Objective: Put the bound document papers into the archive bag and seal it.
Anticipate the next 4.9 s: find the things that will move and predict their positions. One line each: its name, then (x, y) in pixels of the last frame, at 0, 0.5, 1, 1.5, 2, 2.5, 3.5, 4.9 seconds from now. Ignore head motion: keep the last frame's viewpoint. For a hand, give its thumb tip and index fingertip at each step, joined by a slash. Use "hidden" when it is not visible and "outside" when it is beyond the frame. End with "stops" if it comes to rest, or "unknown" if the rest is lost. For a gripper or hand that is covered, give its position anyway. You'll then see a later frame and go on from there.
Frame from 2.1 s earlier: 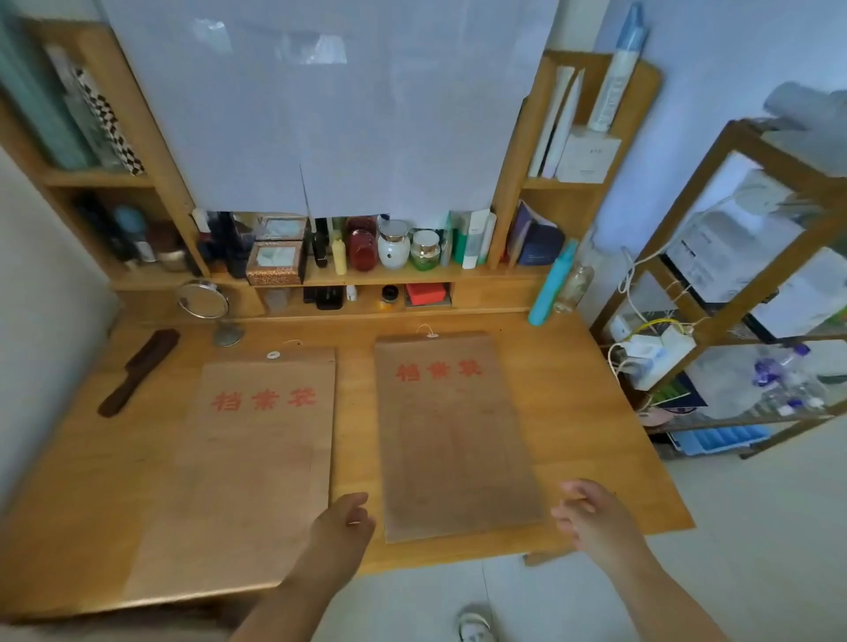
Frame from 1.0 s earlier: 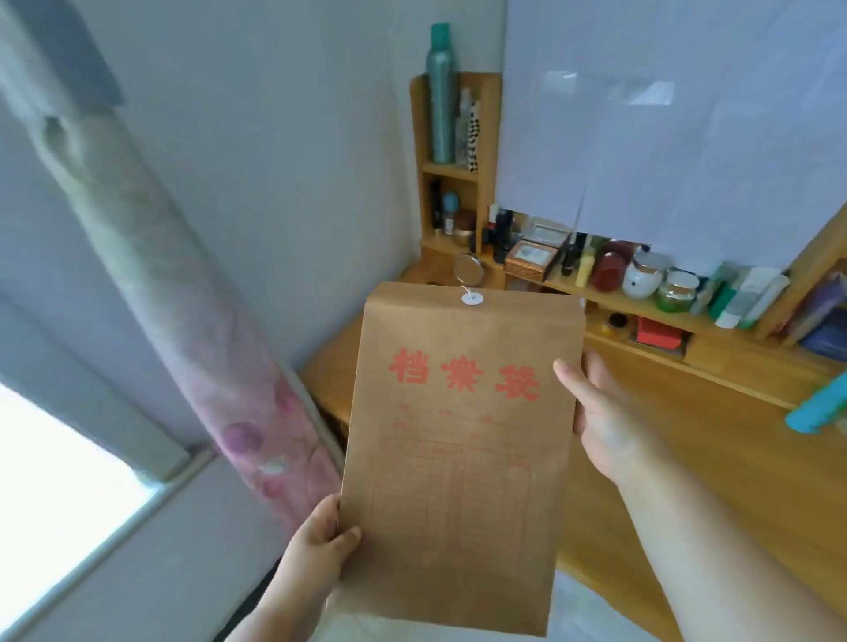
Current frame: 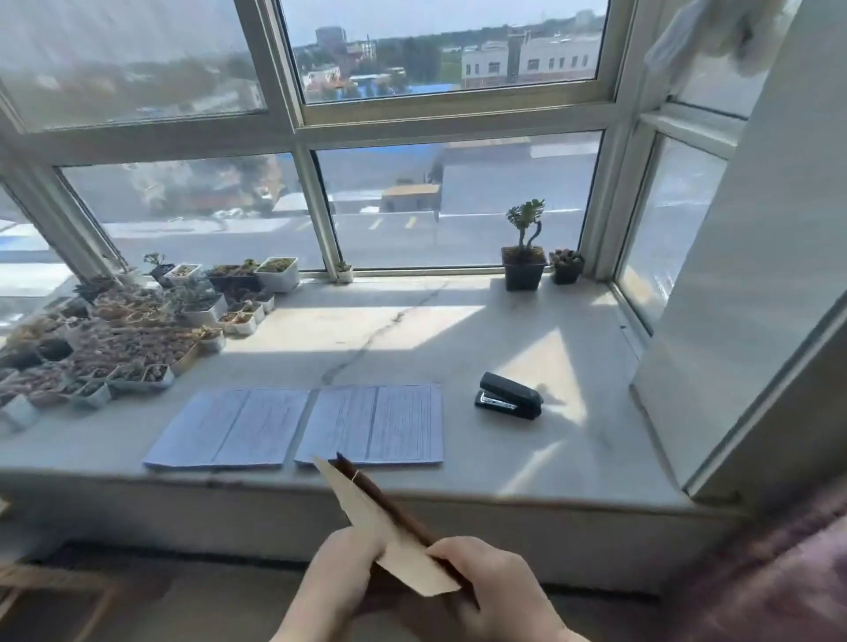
brown archive envelope with red lettering: (397, 543) (267, 351) (256, 360) (281, 384) (279, 389) (278, 382) (298, 355) (350, 334)
stapled stack of printed forms: (372, 424) (372, 424) (372, 424) (372, 424) (372, 424) (378, 419) (421, 334) (394, 383)
left hand: (388, 545)/(403, 572) (269, 362)/(277, 369) (300, 357)/(309, 365) (329, 410)/(338, 411) (327, 414)/(338, 412) (319, 400)/(327, 407) (330, 360)/(338, 369) (380, 347)/(379, 355)
right hand: (438, 590)/(417, 549) (310, 439)/(299, 403) (356, 382)/(350, 371) (441, 419)/(439, 424) (414, 403)/(433, 417) (412, 419)/(410, 418) (445, 334)/(453, 358) (386, 362)/(390, 368)

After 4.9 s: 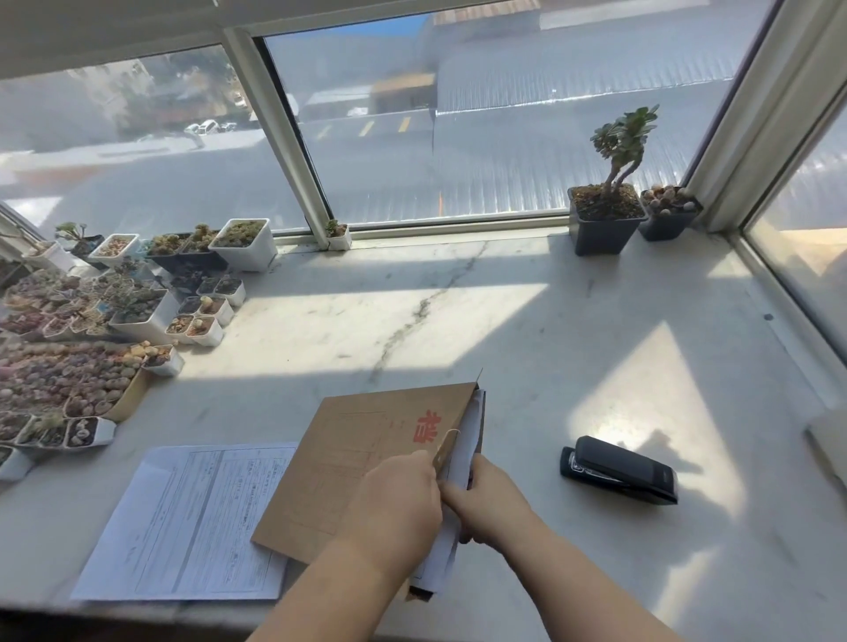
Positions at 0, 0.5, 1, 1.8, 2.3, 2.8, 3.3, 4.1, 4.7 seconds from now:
brown archive envelope with red lettering: (371, 470) (412, 430) (406, 430) (465, 422) (452, 407) (456, 410) (412, 424) (380, 469) (374, 473)
stapled stack of printed forms: (453, 496) (405, 388) hidden hidden hidden hidden hidden hidden hidden
left hand: (428, 458)/(428, 480) (365, 336)/(369, 369) (355, 339)/(360, 368) (465, 291)/(487, 307) (506, 411)/(496, 412) (399, 345)/(371, 373) (376, 385)/(381, 391) (330, 463)/(344, 460) (340, 452)/(341, 463)
right hand: (437, 471)/(444, 479) (479, 383)/(490, 352) (479, 355)/(467, 332) (501, 333)/(486, 318) (498, 320)/(488, 312) (505, 321)/(488, 314) (476, 332)/(488, 310) (386, 446)/(384, 456) (359, 491)/(351, 490)

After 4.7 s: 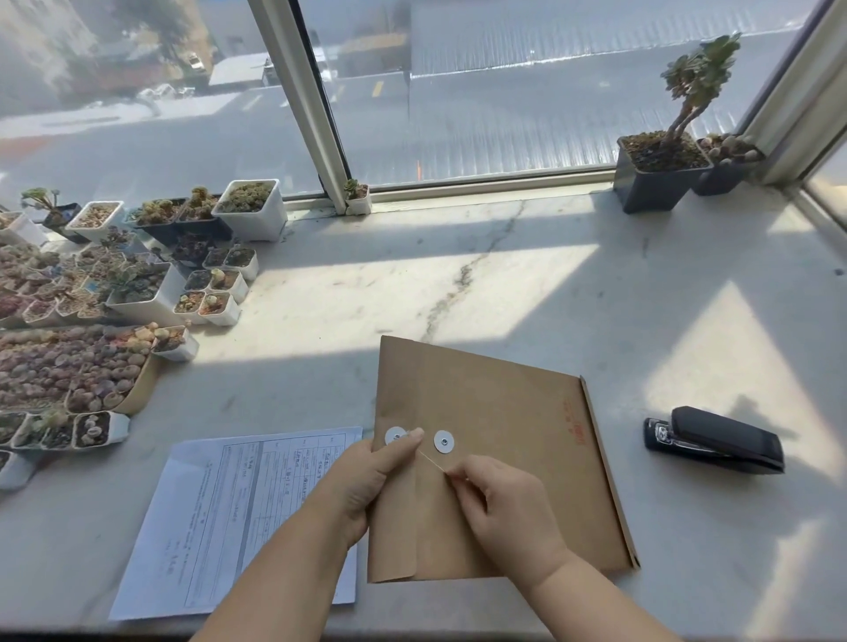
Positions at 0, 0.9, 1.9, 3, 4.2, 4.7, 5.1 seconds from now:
brown archive envelope with red lettering: (490, 466) (494, 476) (597, 319) (546, 462) stops
left hand: (430, 442)/(424, 453) (432, 463)/(442, 465) (486, 393)/(442, 356) (525, 467)/(502, 391) unknown
right hand: (456, 484)/(446, 484) (405, 437)/(399, 431) (689, 270)/(663, 259) (724, 549)/(730, 480) unknown

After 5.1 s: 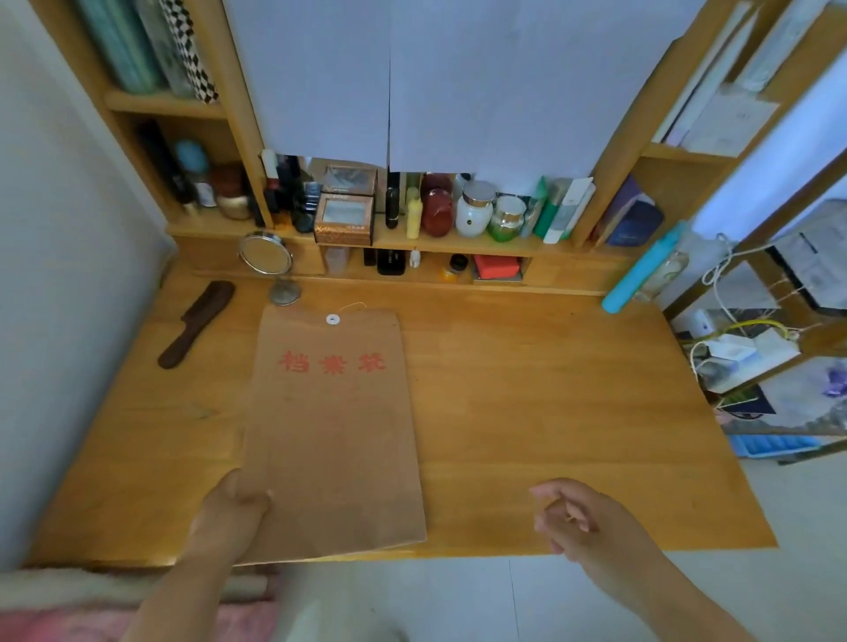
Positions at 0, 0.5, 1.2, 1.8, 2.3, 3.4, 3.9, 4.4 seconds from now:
brown archive envelope with red lettering: (333, 426) outside hidden hidden hidden hidden hidden hidden
left hand: (270, 497)/(260, 482) outside unknown
right hand: (537, 522)/(526, 503) (552, 631)/(534, 586) unknown

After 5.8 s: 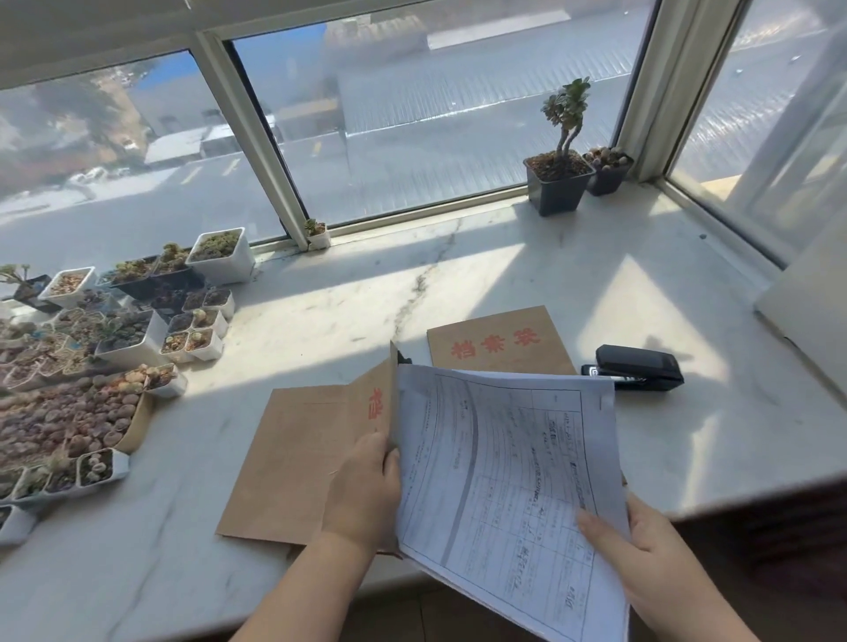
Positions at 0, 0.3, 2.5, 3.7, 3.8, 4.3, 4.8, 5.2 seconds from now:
brown archive envelope with red lettering: (315, 457) (338, 453) (190, 512) (193, 525) (194, 521) (206, 509) (180, 501) (234, 403)
stapled stack of printed forms: (500, 483) (483, 482) hidden hidden hidden hidden hidden hidden
left hand: (392, 449)/(395, 467) (415, 462)/(417, 476) (57, 475)/(135, 482) (111, 514)/(134, 515) (109, 520)/(137, 521) (135, 503)/(148, 505) (115, 475)/(130, 480) (160, 367)/(197, 377)
right hand: (575, 543)/(554, 491) (526, 497)/(522, 473) (119, 537)/(98, 536) (166, 521)/(157, 522) (170, 510)/(163, 515) (132, 559)/(141, 566) (222, 461)/(199, 449) (261, 477)/(243, 434)

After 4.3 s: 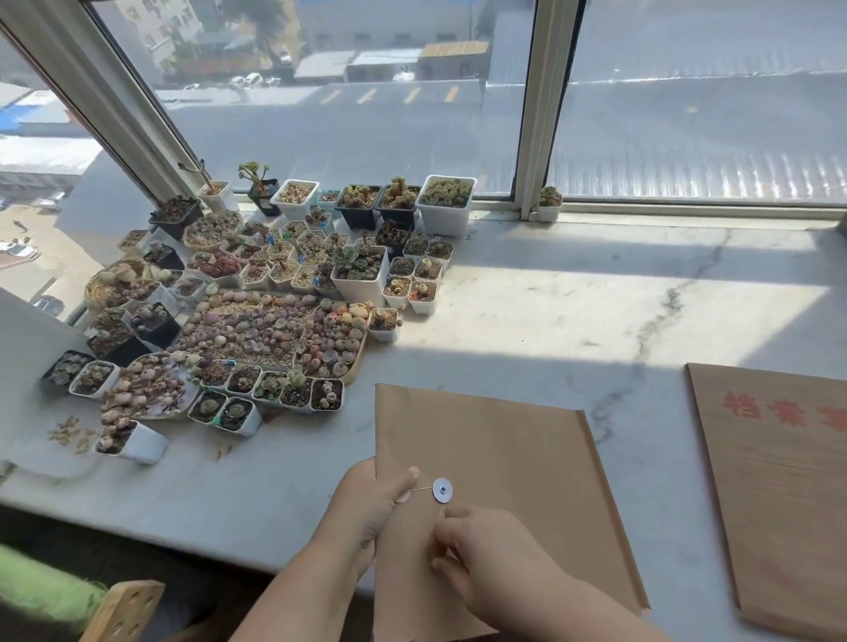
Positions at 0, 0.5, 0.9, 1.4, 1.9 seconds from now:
brown archive envelope with red lettering: (500, 516) (496, 507) (579, 421) (710, 406) (828, 490)
left hand: (418, 474)/(425, 478) (421, 445)/(440, 459) (532, 358)/(569, 384) (634, 424)/(601, 398) (724, 499)/(710, 476)
right hand: (433, 545)/(434, 553) (513, 465)/(495, 443) (601, 523)/(609, 472) (838, 418)/(801, 401) outside

